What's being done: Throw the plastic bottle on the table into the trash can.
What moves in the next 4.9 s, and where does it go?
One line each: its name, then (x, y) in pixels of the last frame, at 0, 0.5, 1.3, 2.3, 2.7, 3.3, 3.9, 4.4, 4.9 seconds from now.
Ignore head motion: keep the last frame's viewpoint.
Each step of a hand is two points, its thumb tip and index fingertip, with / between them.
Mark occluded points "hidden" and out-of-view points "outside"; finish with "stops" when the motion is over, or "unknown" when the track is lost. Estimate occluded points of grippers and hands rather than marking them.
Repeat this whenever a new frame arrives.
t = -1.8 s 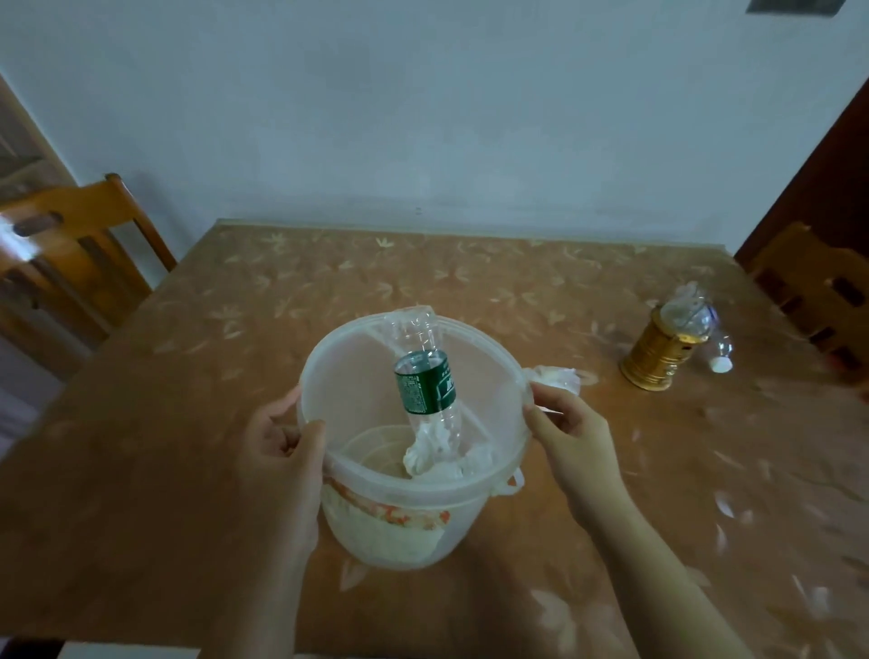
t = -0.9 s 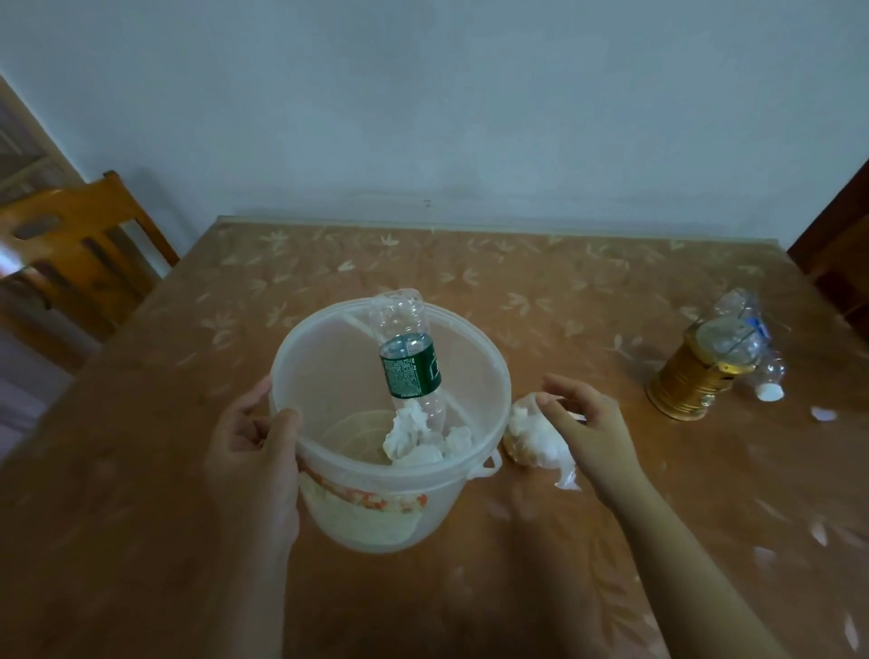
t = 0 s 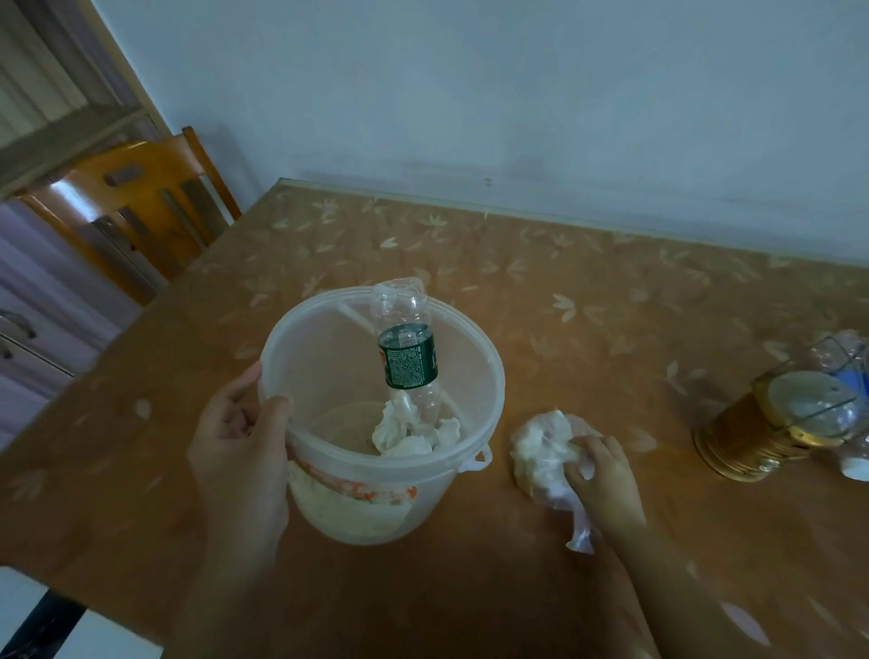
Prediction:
translucent plastic trash can: (380, 410) (408, 418) (456, 433) (522, 445) (617, 471) (600, 647) outside hidden hidden
crumpled white plastic bag: (551, 459) (594, 426) (511, 405) (527, 496) (686, 543) outside hidden hidden hidden
left hand: (280, 396)/(259, 363) (314, 388)/(298, 352) (358, 386)/(347, 352) (431, 388)/(429, 346) (520, 417)/(519, 368) (464, 593)/(465, 535) outside unknown
right hand: (571, 467)/(567, 443) (620, 419)/(632, 403) (554, 371)/(561, 337) (670, 466)/(674, 444) (766, 479)/(779, 461) outside outside unknown

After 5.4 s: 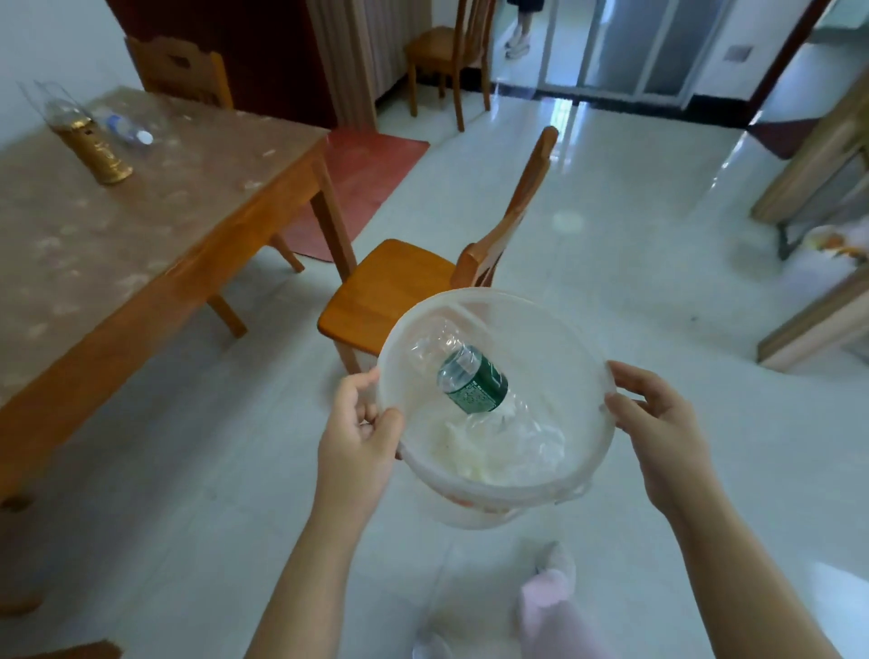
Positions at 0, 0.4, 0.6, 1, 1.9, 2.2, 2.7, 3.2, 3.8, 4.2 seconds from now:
translucent plastic trash can: (494, 404) (718, 301) (758, 238) (692, 125) (558, 6) outside outside outside (215, 8) (174, 26)
crumpled white plastic bag: (504, 444) (719, 332) (762, 270) (695, 146) (569, 19) (516, 9) outside outside (229, 12) (190, 29)
left hand: (401, 405)/(395, 376) (629, 274)/(627, 245) (672, 225)/(665, 196) (631, 113)/(632, 88) (518, 11)/outside outside outside outside (202, 11)/outside (167, 8)/(148, 5)
right hand: (608, 397)/(606, 363) (826, 317)/(835, 288) (857, 253)/outside (765, 132)/(769, 109) outside outside outside outside (208, 2)/outside (166, 35)/(152, 25)

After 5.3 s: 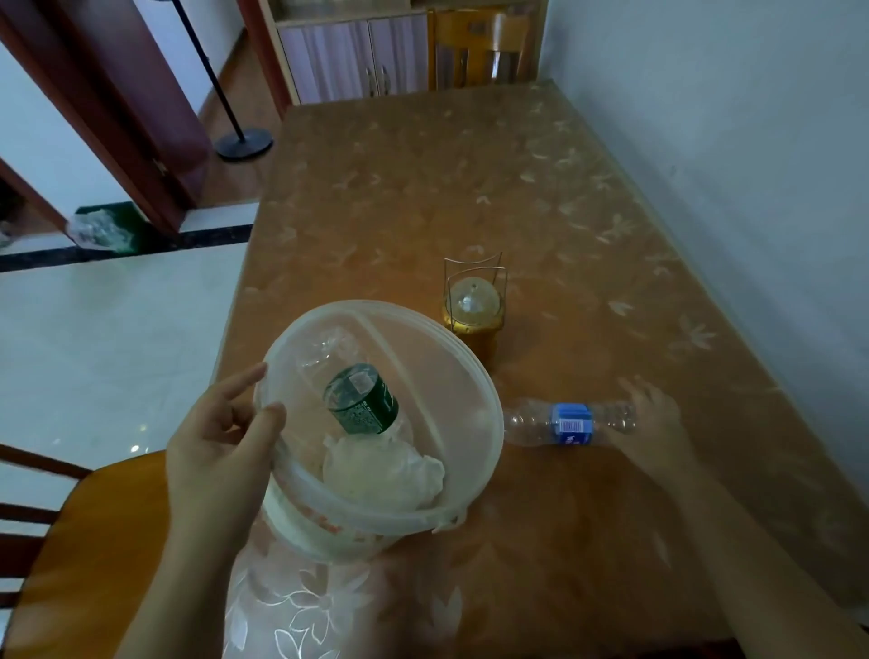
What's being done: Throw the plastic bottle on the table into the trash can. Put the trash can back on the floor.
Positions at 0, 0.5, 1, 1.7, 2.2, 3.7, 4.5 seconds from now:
translucent plastic trash can: (377, 427) (363, 439) (364, 465) (408, 501) (440, 493) (440, 500) outside
crumpled white plastic bag: (376, 472) (361, 483) (366, 498) (402, 538) (433, 550) (434, 572) outside
clear plastic bottle with blue label: (572, 424) (574, 436) (601, 475) (592, 471) (467, 521) (419, 510) outside
left hand: (279, 400)/(278, 362) (256, 411)/(249, 369) (262, 412)/(257, 376) (319, 425)/(317, 397) (354, 420)/(354, 385) (342, 426)/(348, 390) (177, 654)/(167, 645)
right hand: (596, 427)/(621, 380) (614, 457)/(621, 414) (640, 515)/(657, 491) (695, 526)/(752, 492) (510, 526)/(561, 458) (601, 538)/(602, 504) outside

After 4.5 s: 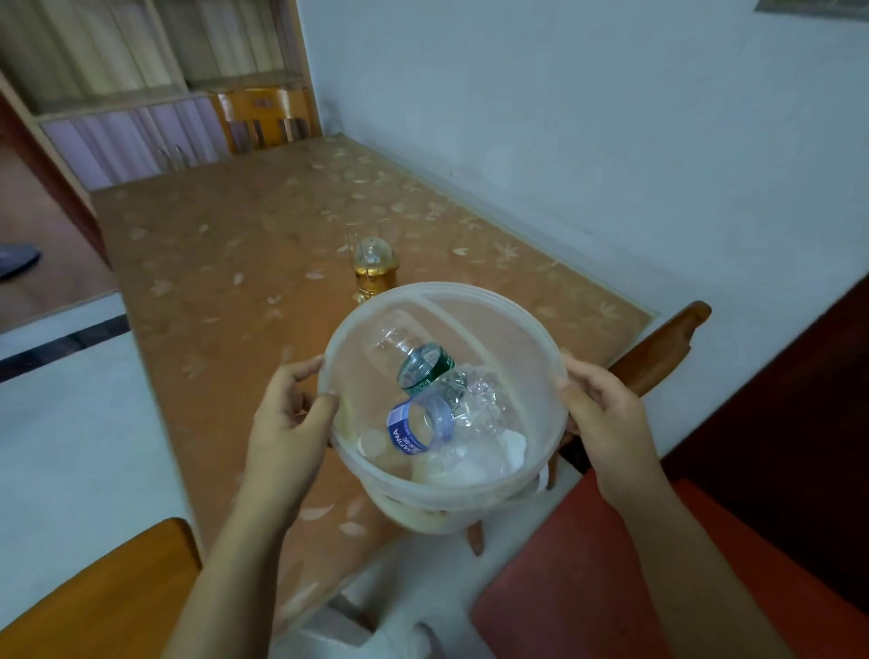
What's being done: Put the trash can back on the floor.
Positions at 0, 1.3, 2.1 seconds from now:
translucent plastic trash can: (444, 406) outside outside
crumpled white plastic bag: (462, 459) outside outside
clear plastic bottle with blue label: (430, 420) outside outside
left hand: (333, 392)/(337, 358) outside outside
right hand: (555, 373)/(550, 352) outside outside

